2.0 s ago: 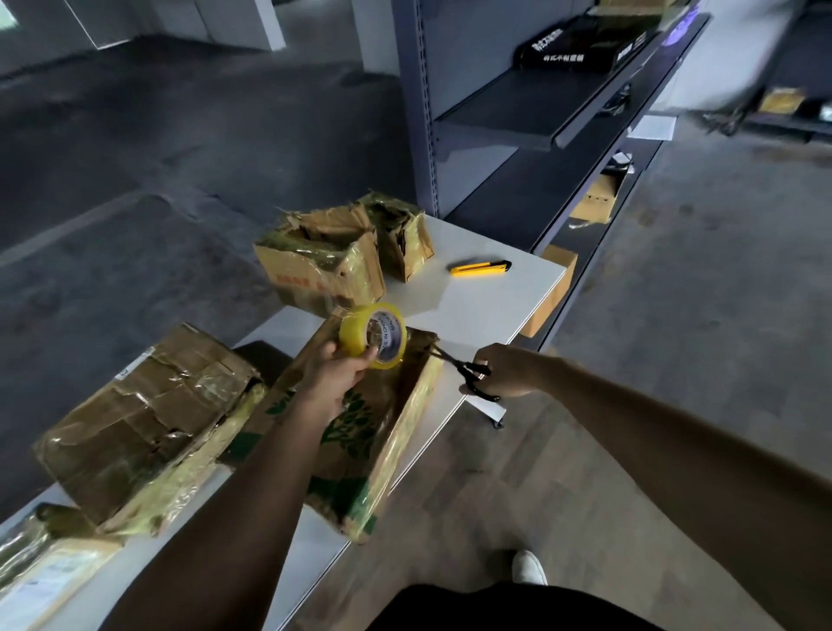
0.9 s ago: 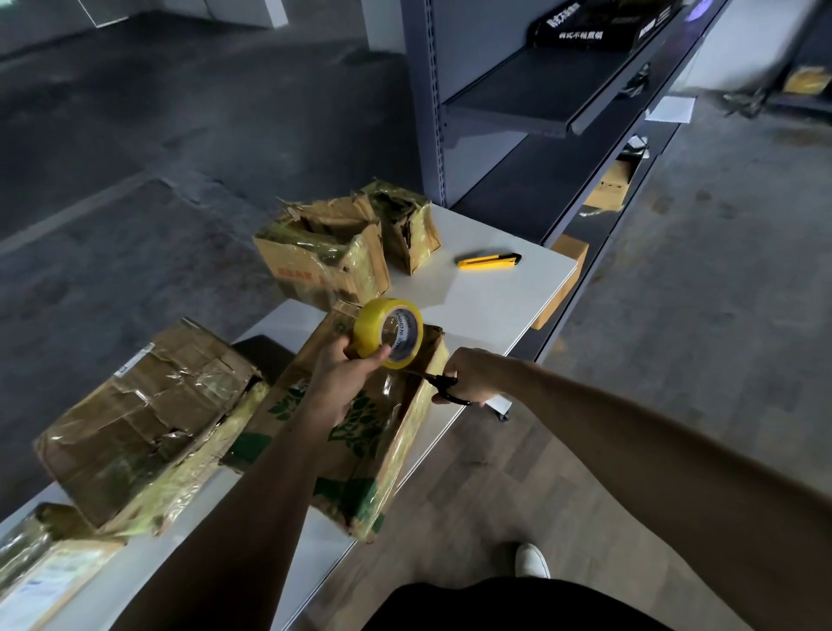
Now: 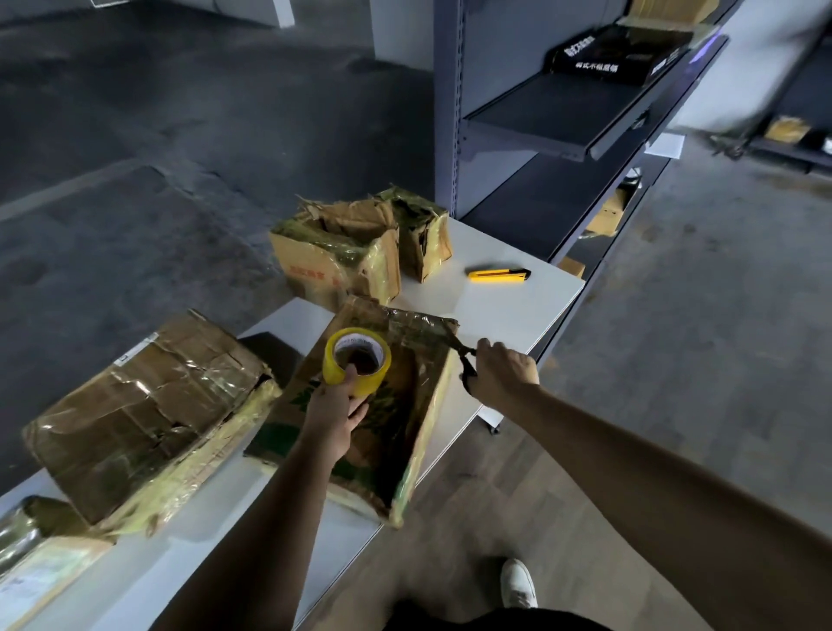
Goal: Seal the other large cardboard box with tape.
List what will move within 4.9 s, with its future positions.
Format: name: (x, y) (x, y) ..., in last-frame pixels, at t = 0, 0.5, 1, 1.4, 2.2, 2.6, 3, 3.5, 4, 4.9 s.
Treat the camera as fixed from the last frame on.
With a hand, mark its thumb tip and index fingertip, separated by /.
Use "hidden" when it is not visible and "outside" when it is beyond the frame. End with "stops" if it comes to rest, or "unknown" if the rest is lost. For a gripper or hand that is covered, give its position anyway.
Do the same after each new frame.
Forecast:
yellow tape roll: (356, 360) (352, 368) (351, 363) (379, 307) (447, 300) (455, 315) stops
black scissors: (465, 359) (424, 364) (437, 322) (452, 302) (482, 310) (499, 326) stops
large cardboard box with green tree print: (364, 410) (364, 410) (364, 410) (364, 410) (364, 410) (364, 410) (352, 416) (358, 415) (357, 415) (293, 402)
left hand: (357, 368)/(360, 369) (348, 380)/(349, 381) (344, 365)/(344, 366) (373, 306)/(386, 313) (442, 285)/(429, 291) (447, 313)/(432, 312) (408, 324)/(396, 319) (347, 424)/(268, 437) (265, 433)/(254, 471) (197, 356)/(190, 374)
right hand: (463, 366)/(481, 352) (409, 390)/(445, 328) (420, 341)/(455, 311) (442, 315)/(464, 310) (484, 308)/(483, 319) (475, 310)/(479, 317) (445, 313)/(439, 317) (421, 327)/(426, 327) (413, 320)/(427, 337) (356, 328)/(386, 303)

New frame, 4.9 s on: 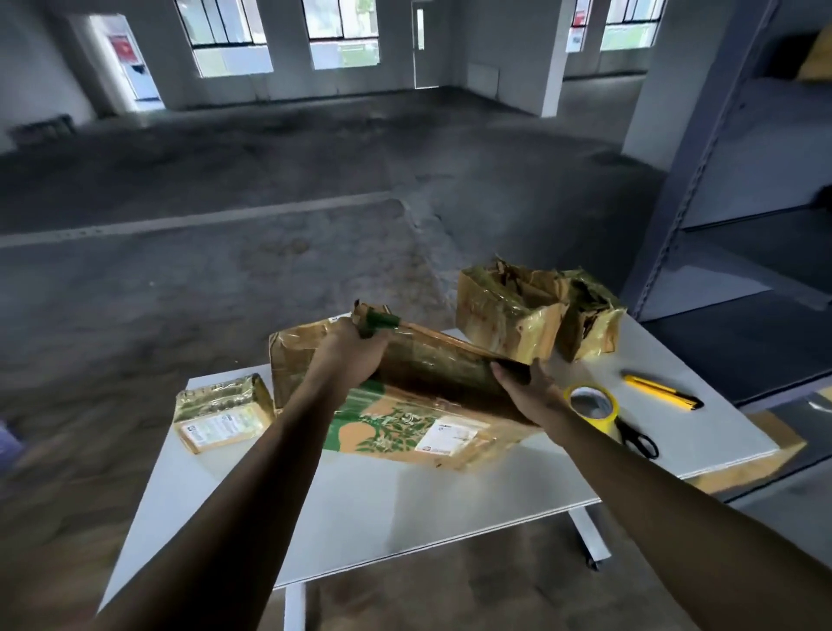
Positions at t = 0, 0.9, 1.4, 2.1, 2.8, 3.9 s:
large cardboard box with green tree print: (422, 397) (455, 384) (462, 376) (445, 381) (456, 392) (425, 392)
left hand: (389, 327)/(378, 338) (414, 322)/(406, 320) (401, 322)/(386, 345) (383, 322)/(363, 342) (436, 352)/(364, 361) (372, 294)/(379, 316)
right hand: (494, 363)/(527, 358) (479, 286)/(479, 291) (489, 303)/(501, 270) (498, 310)/(507, 302) (464, 304)/(492, 293) (475, 359)/(469, 370)

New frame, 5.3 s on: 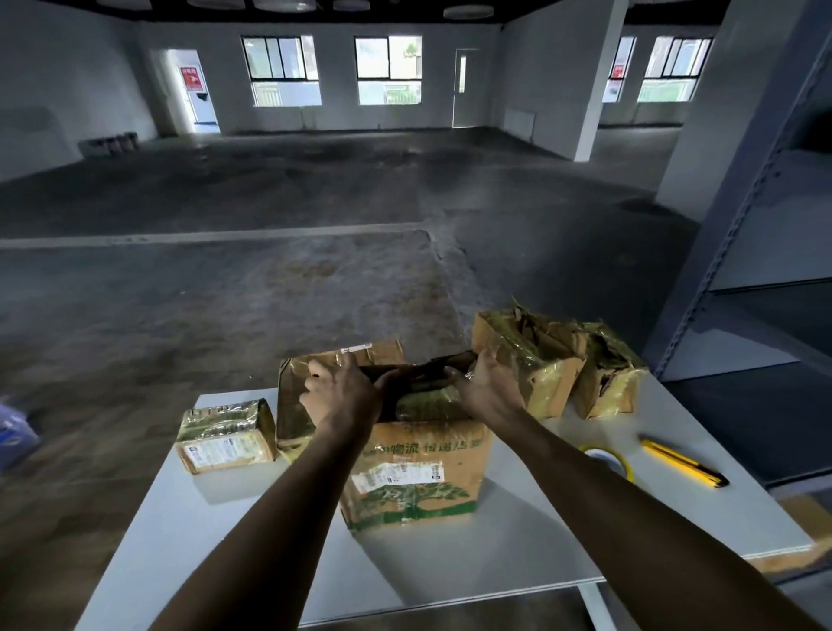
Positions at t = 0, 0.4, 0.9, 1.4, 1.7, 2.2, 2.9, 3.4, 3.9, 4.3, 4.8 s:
large cardboard box with green tree print: (416, 445) (417, 447) (420, 449) (421, 444) (413, 441) (416, 437) (411, 439) (411, 438) (412, 436) (411, 440) (419, 424)
left hand: (407, 369)/(354, 370) (423, 380)/(415, 370) (420, 376)/(416, 378) (413, 375)/(379, 355) (409, 379)/(371, 391) (418, 378)/(341, 374) (370, 360)/(345, 376) (387, 363)/(348, 379) (359, 363)/(343, 392) (343, 359)/(334, 372) (371, 378)/(370, 388)
right hand: (446, 364)/(480, 357) (430, 386)/(448, 369) (436, 395)/(454, 367) (464, 351)/(473, 362) (428, 378)/(496, 353) (431, 380)/(480, 377) (448, 369)/(487, 373) (448, 367)/(486, 359) (463, 359)/(488, 345) (472, 348)/(474, 361) (514, 350)/(479, 377)

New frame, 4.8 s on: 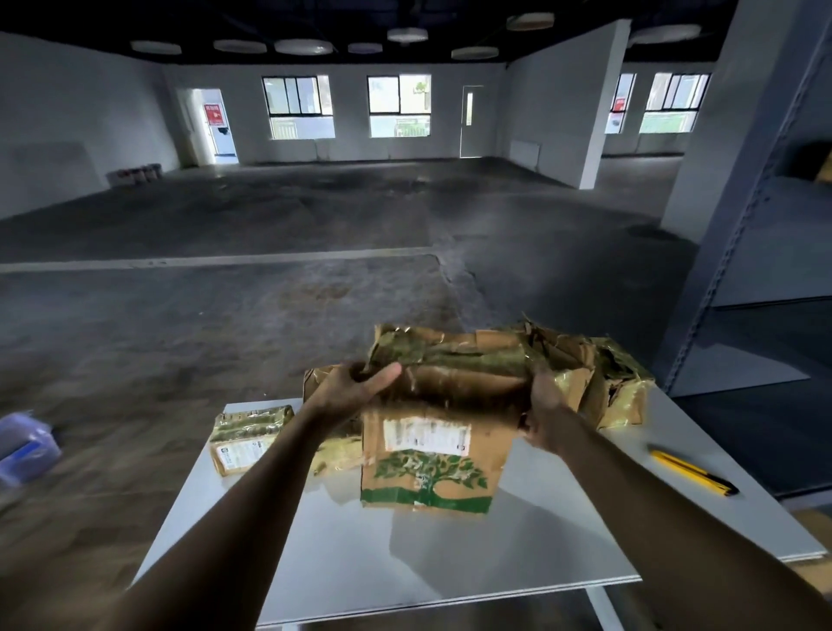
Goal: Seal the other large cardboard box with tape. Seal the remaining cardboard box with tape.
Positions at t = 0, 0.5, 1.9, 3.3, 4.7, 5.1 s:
large cardboard box with green tree print: (442, 419) (388, 385) (362, 363) (358, 375) stops
torn cardboard box with red lettering: (567, 367) (567, 367) (567, 367) (567, 367) (538, 376) (523, 428)
left hand: (400, 375)/(398, 384) (380, 296)/(349, 296) (369, 314)/(357, 296) (362, 355)/(356, 344) (500, 366)/(494, 358) (521, 407)/(473, 388)
right hand: (527, 354)/(495, 380) (520, 338)/(477, 375) (426, 328)/(431, 330) (445, 353)/(455, 342) (562, 340)/(557, 343) (563, 380)/(559, 382)

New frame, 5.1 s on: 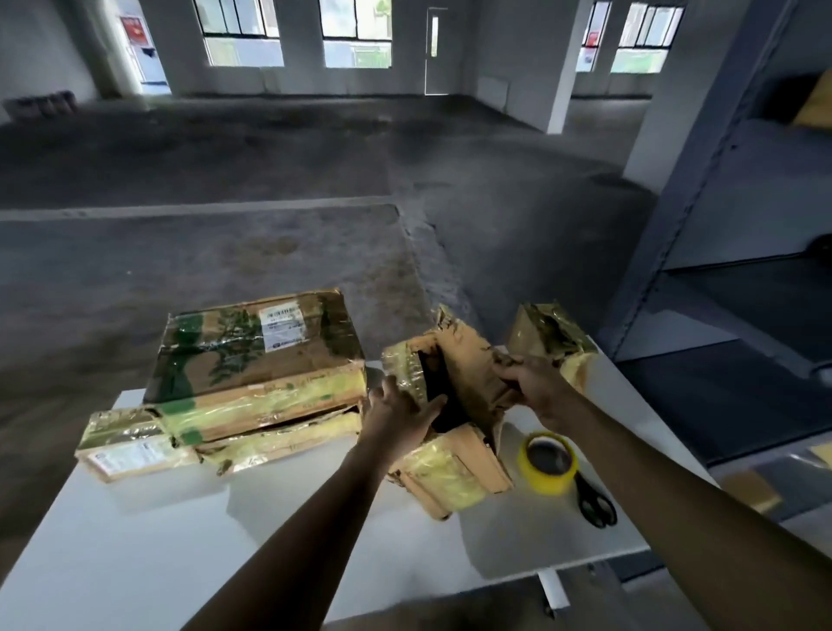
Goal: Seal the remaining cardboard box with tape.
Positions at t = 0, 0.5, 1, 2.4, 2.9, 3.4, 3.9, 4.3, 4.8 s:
yellow tape roll: (547, 462) (547, 462) (547, 462) (547, 462) (547, 462) (545, 458) (513, 419) (504, 411) (515, 409)
torn cardboard box with red lettering: (446, 423) (430, 482) (446, 460) (447, 456) (456, 447) (456, 438) (457, 450) (464, 476) (464, 476)
left hand: (443, 400)/(394, 375) (416, 443)/(385, 420) (439, 402)/(452, 437) (459, 434)/(412, 391) (461, 437)/(421, 385) (452, 433)/(419, 395) (479, 437)/(416, 398) (521, 408)/(499, 369) (512, 410)/(514, 378)
right hand: (492, 368)/(487, 371) (463, 402)/(460, 419) (452, 430)/(447, 421) (488, 434)/(472, 434) (524, 448)/(526, 447) (538, 474)/(534, 456) (524, 429)/(517, 410) (517, 433)/(517, 417) (522, 381)/(515, 390)

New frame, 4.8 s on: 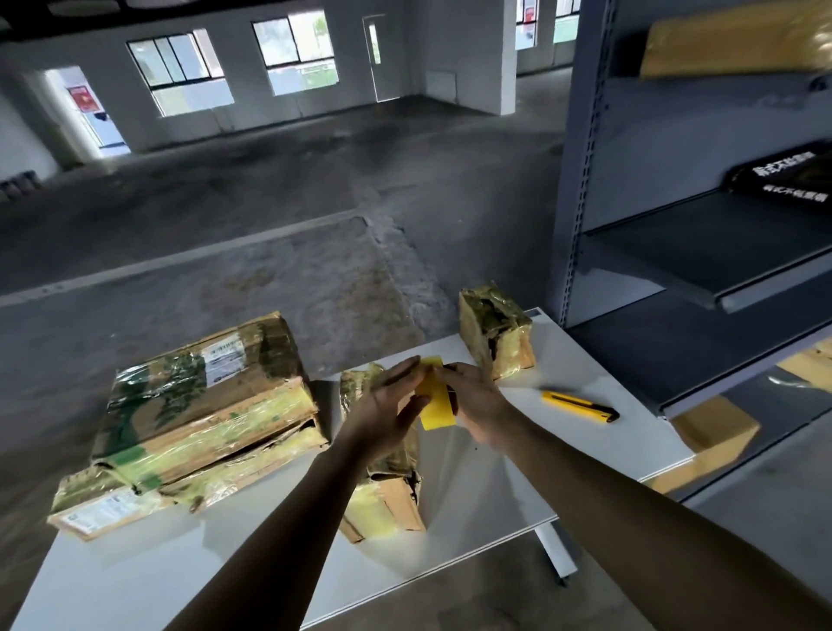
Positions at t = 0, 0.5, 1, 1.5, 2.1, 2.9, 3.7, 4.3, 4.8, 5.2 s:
yellow tape roll: (435, 393) (412, 370) (411, 365) (407, 361) (400, 352) (414, 387) (423, 377) (406, 369) (407, 373) (404, 385)
left hand: (424, 395)/(425, 366) (398, 345)/(406, 358) (402, 364)/(415, 359) (394, 363)/(405, 359) (380, 344)/(392, 345) (404, 357)/(413, 361) (398, 391)/(416, 374) (391, 358)/(387, 352) (372, 358)/(380, 374) (365, 369)/(370, 359)
right hand: (432, 367)/(427, 376) (412, 353)/(404, 349) (414, 341)/(406, 346) (413, 352)/(397, 349) (396, 354)/(396, 347) (418, 335)/(421, 352) (423, 334)/(424, 339) (398, 366)/(399, 372) (393, 384)/(398, 373) (387, 381)/(393, 376)

